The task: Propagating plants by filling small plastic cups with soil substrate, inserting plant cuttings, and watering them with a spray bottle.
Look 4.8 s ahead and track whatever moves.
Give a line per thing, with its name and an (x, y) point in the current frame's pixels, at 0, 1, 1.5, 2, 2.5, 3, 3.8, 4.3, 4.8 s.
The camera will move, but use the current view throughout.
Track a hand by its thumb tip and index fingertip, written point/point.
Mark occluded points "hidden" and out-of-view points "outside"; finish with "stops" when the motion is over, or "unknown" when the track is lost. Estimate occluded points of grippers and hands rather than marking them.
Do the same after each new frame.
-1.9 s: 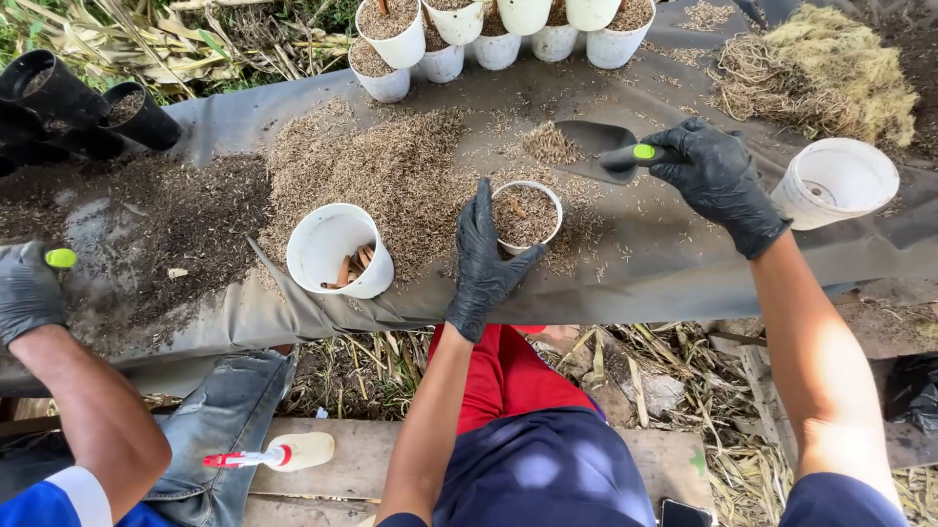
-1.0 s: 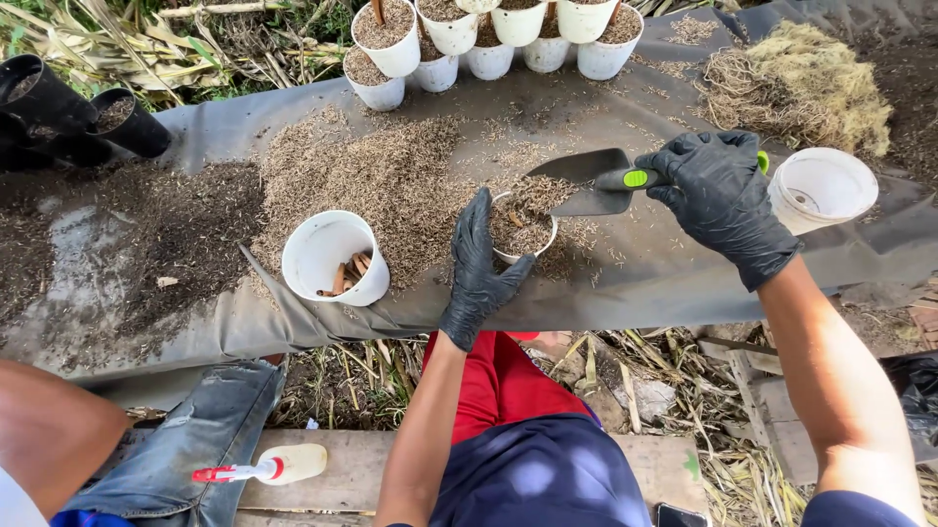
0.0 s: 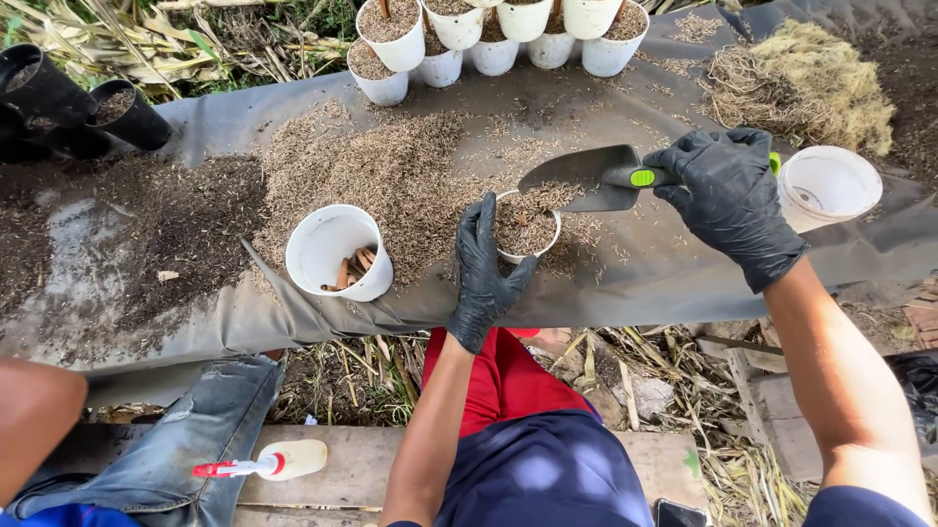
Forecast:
black trowel with green-trimmed handle: (627, 177) (609, 175) (600, 188) (594, 188) (613, 175) (653, 267) (615, 205) (615, 173) (501, 170)
small white cup of substrate with a cutting: (525, 225) (522, 224) (515, 221) (511, 219) (511, 217) (500, 211) (467, 235) (455, 259) (451, 265)
left hand: (532, 250)/(486, 196) (526, 248)/(487, 194) (502, 244)/(476, 197) (494, 243)/(475, 201) (519, 244)/(471, 196) (510, 239)/(457, 197) (499, 250)/(425, 206) (487, 273)/(412, 224) (481, 282)/(410, 232)
right hand: (655, 186)/(655, 158) (640, 189)/(638, 169) (624, 200)/(625, 182) (619, 203)/(619, 181) (637, 183)/(643, 152) (677, 263)/(670, 254) (628, 193)/(623, 193) (635, 169)/(635, 159) (520, 180)/(520, 166)

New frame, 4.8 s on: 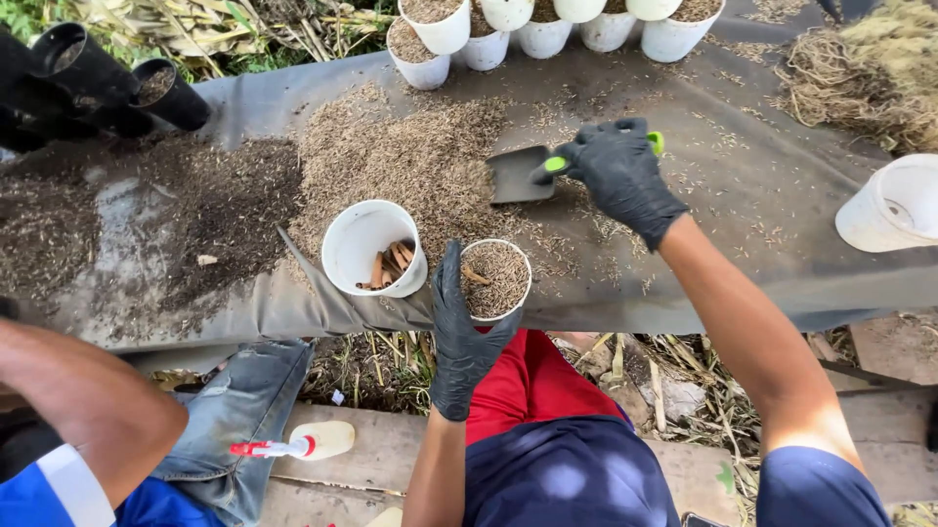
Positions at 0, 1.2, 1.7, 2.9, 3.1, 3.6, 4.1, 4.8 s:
black trowel with green-trimmed handle: (545, 170) (686, 170) (691, 160) (699, 164) (696, 166) (701, 166) (683, 186) (686, 183)
small white cup of substrate with a cutting: (492, 280) (577, 214) (580, 212) stops
left hand: (523, 298)/(451, 243) (584, 243)/(536, 183) (598, 238)/(541, 167) (596, 239)/(553, 176) (595, 239)/(554, 177) (593, 242)/(555, 180) (597, 244)/(548, 177) (589, 242)/(553, 181)
right hand: (565, 181)/(567, 166) (719, 170)/(717, 146) (727, 161)/(723, 144) (747, 168)/(730, 155) (752, 164)/(721, 151) (751, 170)/(734, 154) (720, 199)/(712, 168) (717, 198)/(718, 168)

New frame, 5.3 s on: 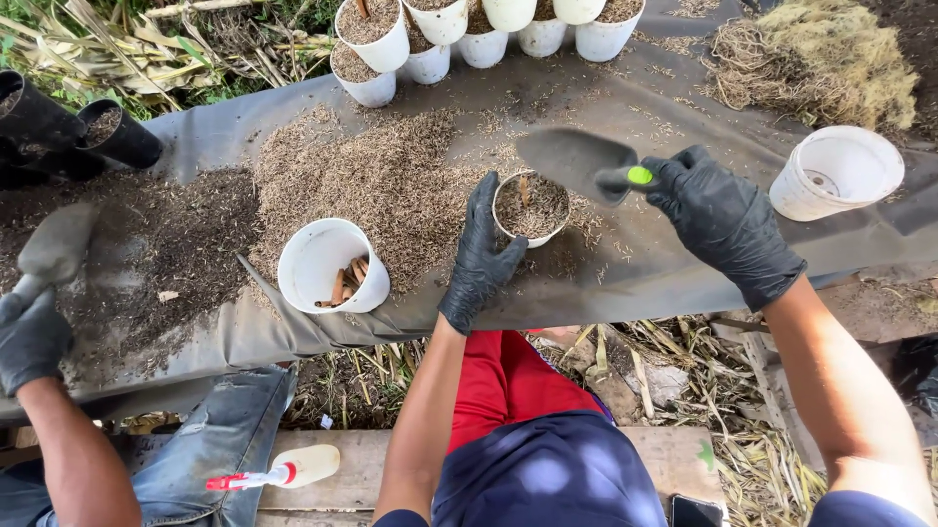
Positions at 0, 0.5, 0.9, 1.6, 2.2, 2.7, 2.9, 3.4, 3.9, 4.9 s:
black trowel with green-trimmed handle: (621, 174) (619, 183) (626, 184) (620, 182) (619, 198) (623, 207) (624, 212) (631, 214) (632, 210) (639, 206)
left hand: (522, 234)/(492, 176) (517, 230)/(495, 182) (516, 226)/(491, 181) (533, 231)/(498, 181) (549, 230)/(496, 179) (541, 234)/(502, 182) (554, 234)/(501, 177) (550, 233)/(499, 179) (540, 230)/(503, 182) (520, 192)/(526, 180)
right hand: (648, 188)/(646, 158) (646, 196)/(641, 165) (651, 200)/(648, 166) (656, 188)/(646, 165) (646, 211)/(632, 180) (649, 220)/(616, 196) (651, 218)/(615, 214) (651, 230)/(626, 205) (648, 224)/(623, 201) (665, 221)/(632, 192)

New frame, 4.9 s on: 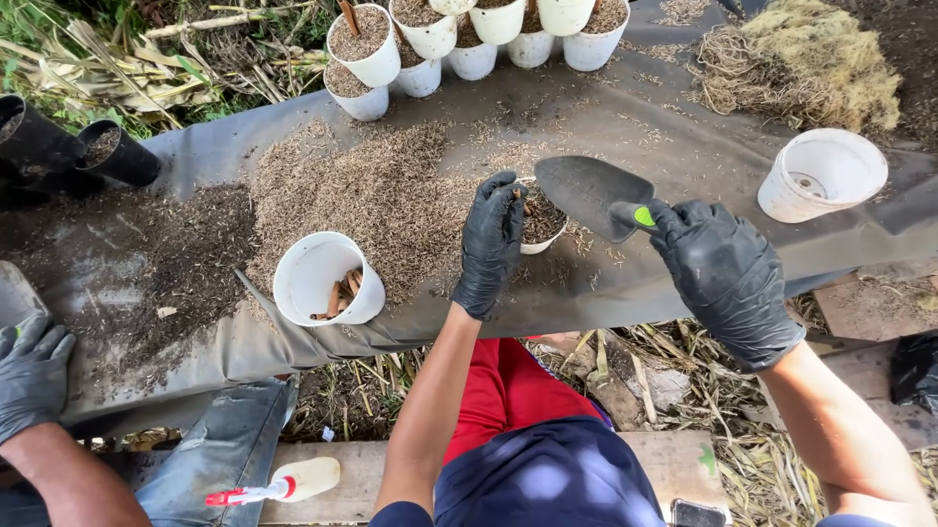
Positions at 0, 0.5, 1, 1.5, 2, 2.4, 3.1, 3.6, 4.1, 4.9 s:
black trowel with green-trimmed handle: (633, 211) (627, 215) (632, 209) (627, 214) (644, 215) (641, 223) (634, 213) (643, 240) (663, 252) (645, 275)
left hand: (516, 200)/(521, 187) (525, 206)/(516, 183) (525, 207)/(523, 194) (546, 225)/(516, 171) (542, 248)/(505, 183) (538, 255)/(482, 195) (543, 270)/(508, 209) (556, 283)/(529, 218) (556, 281)/(528, 214) (560, 271)/(526, 198)
right hand: (659, 224)/(626, 197) (650, 233)/(621, 205) (658, 232)/(626, 199) (653, 229)/(621, 206) (665, 235)/(641, 201) (663, 242)/(640, 206) (664, 238)/(649, 191) (667, 253)/(638, 227) (687, 271)/(663, 242) (696, 314)/(637, 266)

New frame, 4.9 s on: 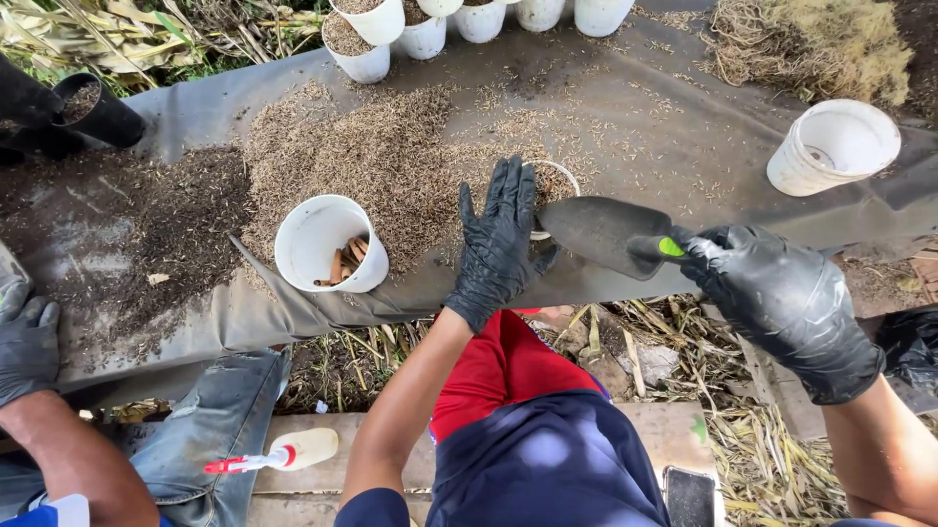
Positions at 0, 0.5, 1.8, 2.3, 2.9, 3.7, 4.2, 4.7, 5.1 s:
black trowel with green-trimmed handle: (654, 246) (657, 230) (511, 163) (637, 130) (621, 140) (619, 139) (544, 141) (642, 155) (622, 173)
small white cup of substrate with a cutting: (542, 199) (537, 201) (465, 247) (506, 189) (513, 192) (505, 199) (462, 228) (537, 199) (538, 200)
left hand: (562, 244)/(530, 168) (558, 242)/(538, 173) (497, 268)/(430, 210) (547, 198)/(467, 146) (534, 211)/(485, 154) (531, 213)/(473, 159) (497, 241)/(426, 192) (561, 222)/(500, 151) (555, 228)/(503, 161)
right hand: (703, 285)/(646, 236) (693, 259)/(645, 221) (527, 167)/(523, 151) (667, 130)/(652, 102) (654, 135)/(635, 111) (650, 139)/(639, 110) (553, 141)/(564, 136) (668, 164)/(666, 139) (646, 185)/(633, 149)

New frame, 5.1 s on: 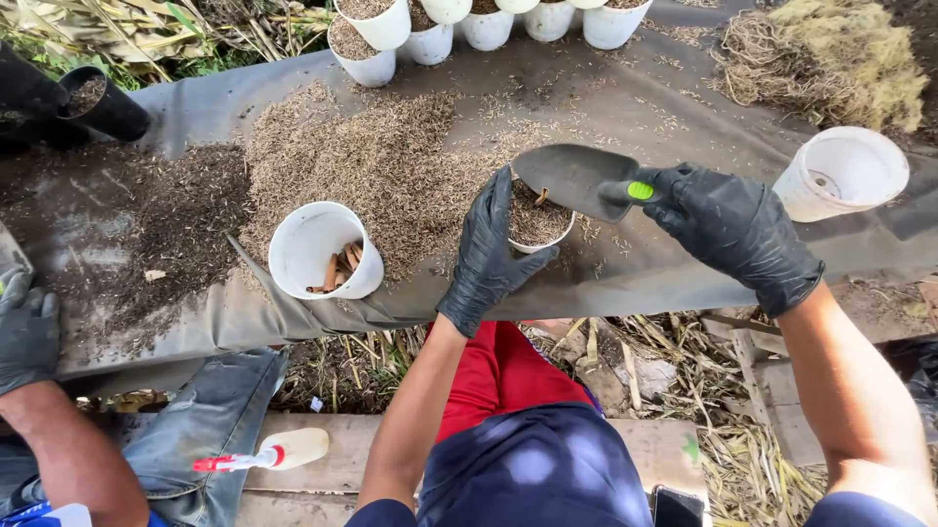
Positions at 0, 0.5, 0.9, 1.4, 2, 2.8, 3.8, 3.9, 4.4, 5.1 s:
black trowel with green-trimmed handle: (624, 190) (630, 194) (649, 187) (646, 206) (639, 218) (644, 191) stops
left hand: (554, 242)/(504, 173) (555, 240)/(526, 174) (559, 241)/(533, 174) (556, 243)/(535, 178) (553, 250)/(531, 185) (563, 224)/(510, 164) (567, 223)/(514, 156) (566, 224)/(512, 157) (570, 227)/(516, 155) (561, 236)/(520, 171)
right hand: (647, 204)/(637, 167) (655, 211)/(648, 174) (666, 201)/(647, 172) (684, 202)/(633, 188) (656, 237)/(630, 202) (649, 204)/(660, 187) (521, 196)/(537, 198) (523, 195)/(539, 199) (526, 200)/(545, 198) (544, 247)/(544, 215)

